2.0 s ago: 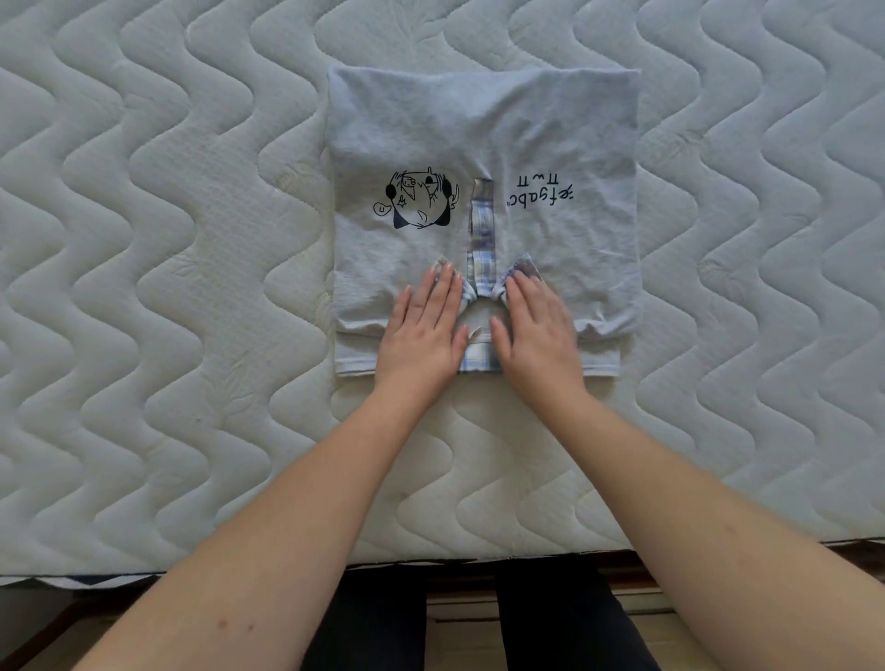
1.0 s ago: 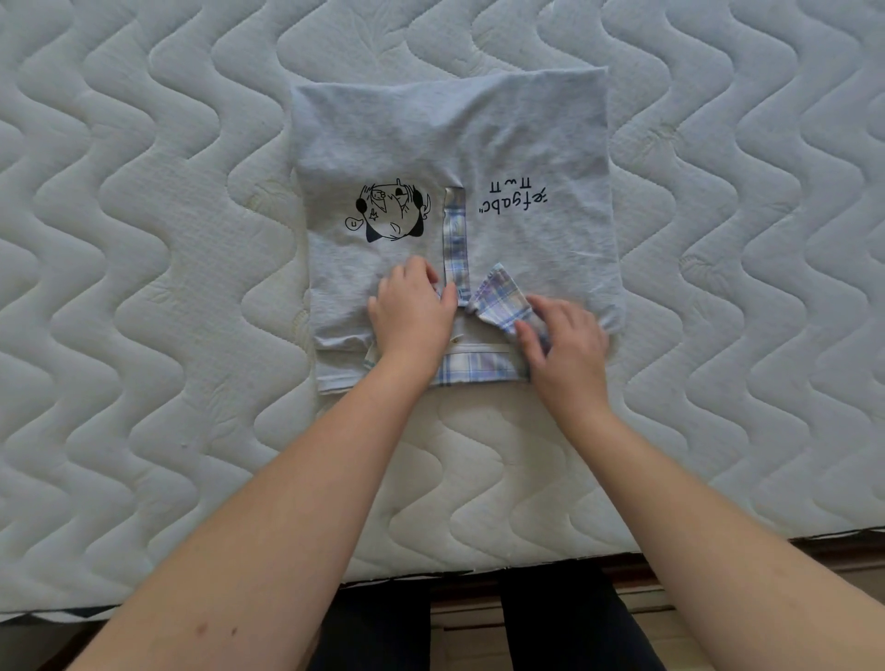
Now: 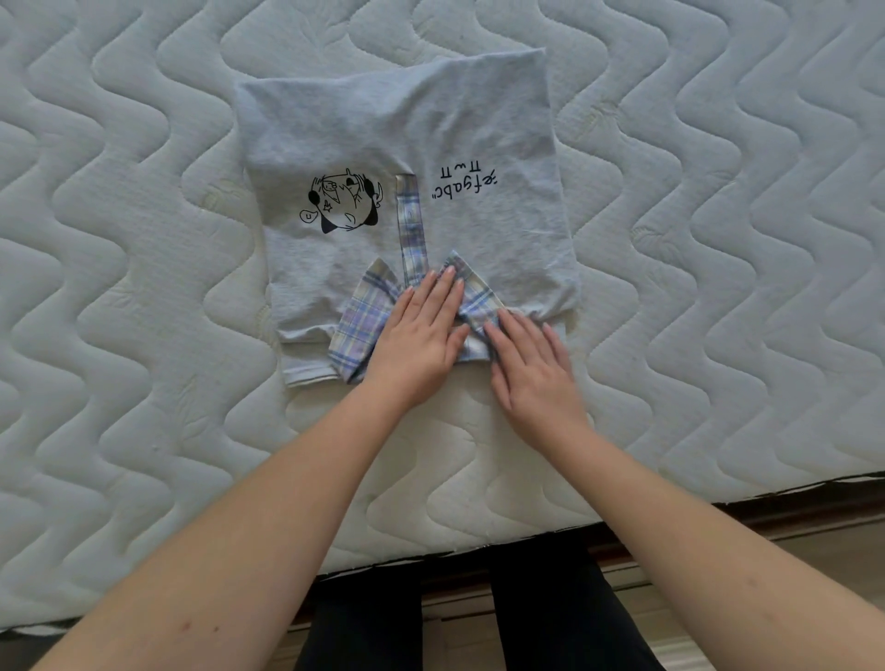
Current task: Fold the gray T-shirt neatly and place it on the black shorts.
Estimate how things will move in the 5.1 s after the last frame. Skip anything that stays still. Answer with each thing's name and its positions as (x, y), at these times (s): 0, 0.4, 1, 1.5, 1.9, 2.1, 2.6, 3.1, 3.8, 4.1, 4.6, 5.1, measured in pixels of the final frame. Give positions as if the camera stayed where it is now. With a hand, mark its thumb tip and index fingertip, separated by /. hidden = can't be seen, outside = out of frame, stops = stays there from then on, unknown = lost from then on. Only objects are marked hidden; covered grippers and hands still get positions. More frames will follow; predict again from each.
gray T-shirt with plaid collar: (409, 209) (410, 212) (410, 212) (420, 270) (420, 270) (420, 270) (420, 270) (420, 270) (422, 269) (467, 287) (530, 318) (539, 314)
left hand: (463, 325)/(457, 278) (300, 295)/(266, 292) (291, 312)/(286, 324) (296, 378)/(273, 373) (371, 204)/(359, 149) (402, 184)/(382, 129) (397, 184)/(384, 133) (298, 202)/(250, 167) (328, 406)/(325, 412) (456, 444)/(458, 452) (534, 495)/(534, 527) (576, 386)/(582, 367)
right hand: (498, 361)/(493, 323) (555, 275)/(559, 287) (542, 288)/(550, 304) (561, 341)/(590, 339) (462, 240)/(468, 182) (421, 189)/(427, 134) (470, 171)/(500, 118) (529, 226)/(565, 185) (557, 354)/(569, 350) (630, 314)/(638, 316) (684, 357)/(720, 323) (583, 450)/(589, 465)

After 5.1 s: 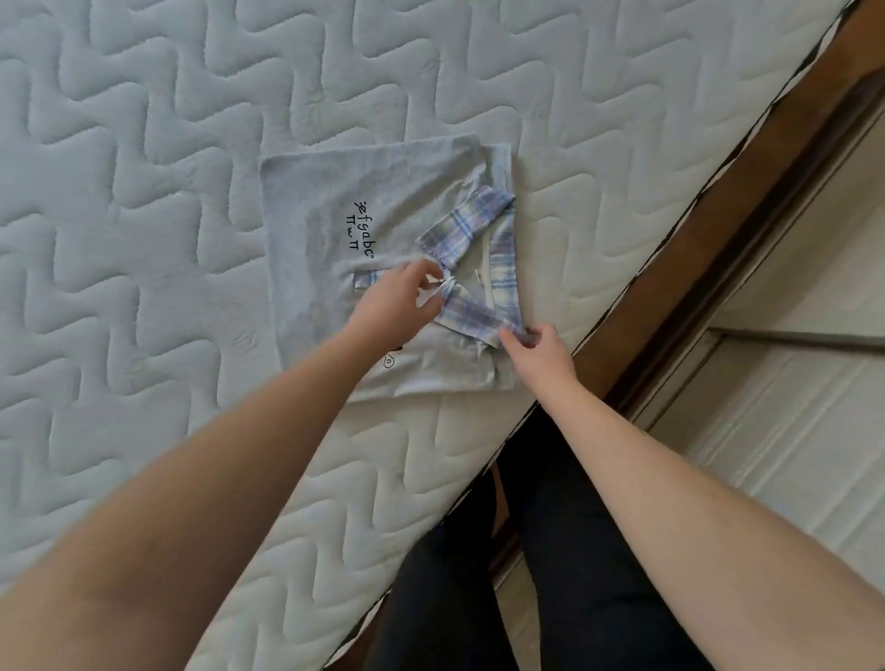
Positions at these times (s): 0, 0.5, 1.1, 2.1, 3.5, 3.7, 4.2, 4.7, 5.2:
gray T-shirt with plaid collar: (384, 270) (393, 274) (396, 276) (448, 265) outside outside outside outside outside
left hand: (441, 294)/(439, 278) (435, 203)/(447, 169) (447, 165)/(431, 153) (361, 207)/(357, 220) outside/(693, 26) outside unknown
right hand: (498, 327)/(523, 332) (473, 374)/(483, 373) (466, 363)/(466, 371) (557, 280)/(548, 271) unknown

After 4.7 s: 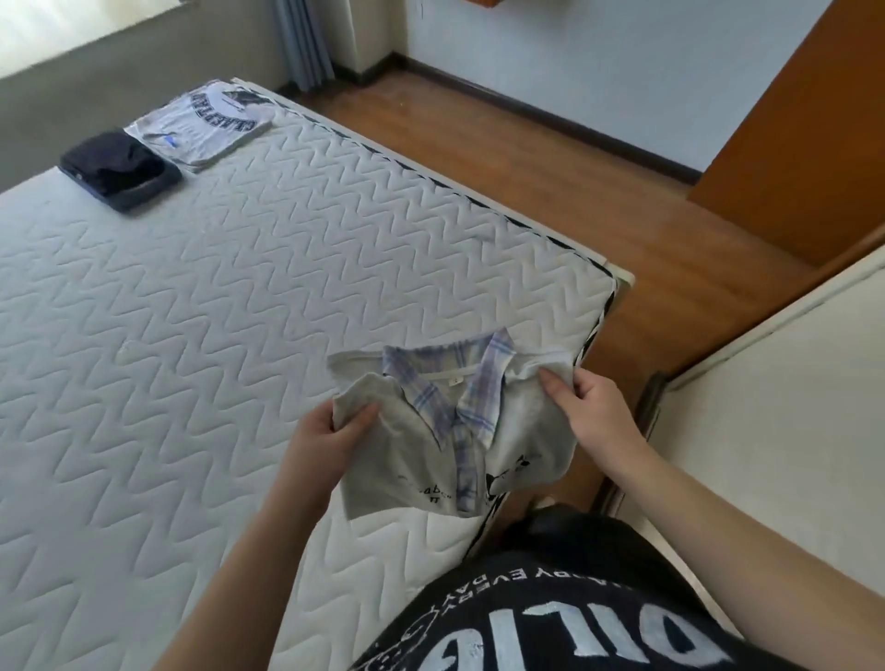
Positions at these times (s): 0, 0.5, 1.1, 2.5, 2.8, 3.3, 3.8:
gray T-shirt with plaid collar: (459, 432) (593, 277) (612, 233) (671, 113) (698, 79) (683, 48) (600, 36)
left hand: (375, 407)/(379, 408) (548, 258)/(541, 269) (556, 222)/(558, 224) (644, 91)/(633, 110) (665, 65)/(658, 76) (657, 35)/(655, 42) (570, 37)/(569, 36)
right hand: (540, 369)/(543, 393) (647, 243)/(642, 274) (668, 195)/(657, 224) (699, 101)/(693, 102) (724, 74)/(725, 66) (699, 44)/(698, 42) (614, 12)/(611, 27)

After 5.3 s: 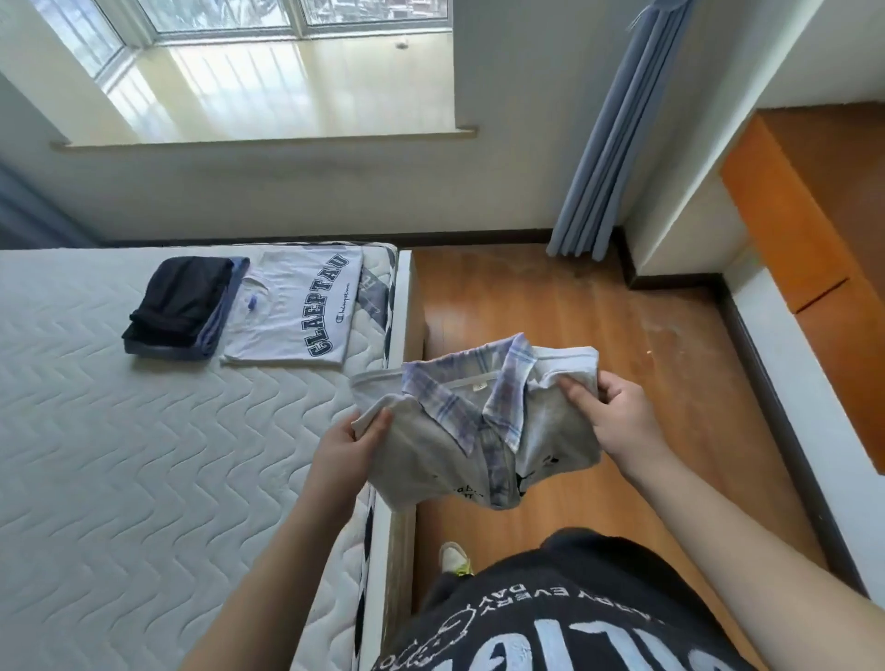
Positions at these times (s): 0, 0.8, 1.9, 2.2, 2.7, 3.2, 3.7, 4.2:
gray T-shirt with plaid collar: (485, 432) (459, 227) (330, 221) (326, 215) (317, 238) (289, 264) (290, 289) (296, 300)
left hand: (389, 412)/(393, 423) (398, 248)/(400, 248) (302, 261)/(301, 258) (306, 260)/(308, 261) (302, 285)/(304, 282) (250, 316)/(256, 320) (237, 343)/(241, 347) (267, 352)/(264, 365)
right hand: (561, 381)/(558, 385) (497, 202)/(497, 206) (336, 192)/(340, 199) (329, 191)/(328, 196) (320, 214)/(326, 216) (280, 225)/(285, 229) (266, 250)/(266, 251) (278, 262)/(286, 261)

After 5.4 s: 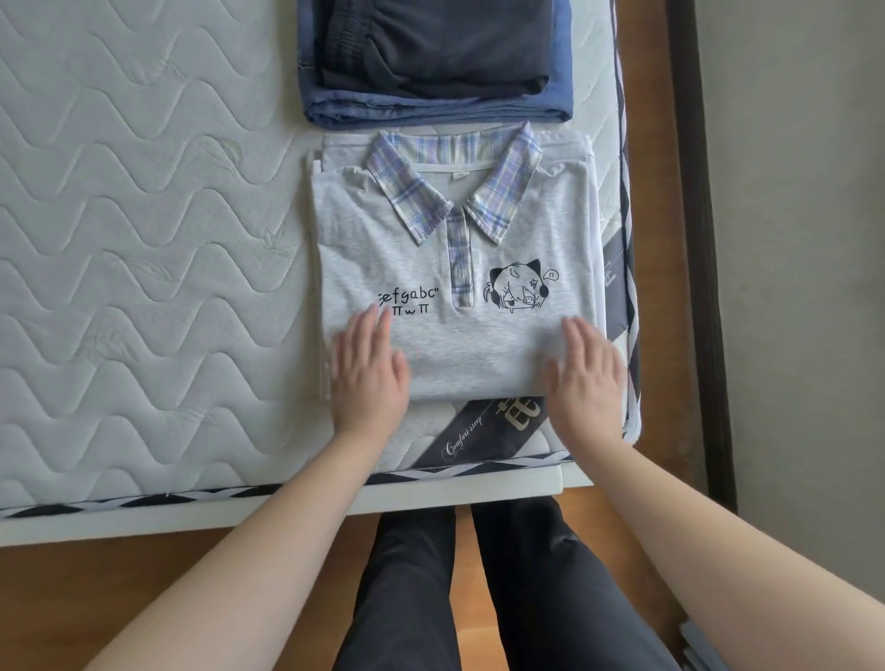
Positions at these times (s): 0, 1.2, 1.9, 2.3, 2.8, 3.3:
left hand: (394, 352)/(384, 309) (367, 202)/(353, 164) (397, 172)/(394, 158) (400, 144)/(393, 135) (367, 201)/(362, 175) (342, 229)/(304, 193)
right hand: (554, 360)/(573, 320) (555, 204)/(552, 157) (521, 158)/(540, 150) (512, 154)/(523, 138) (560, 178)/(574, 177) (575, 223)/(615, 196)

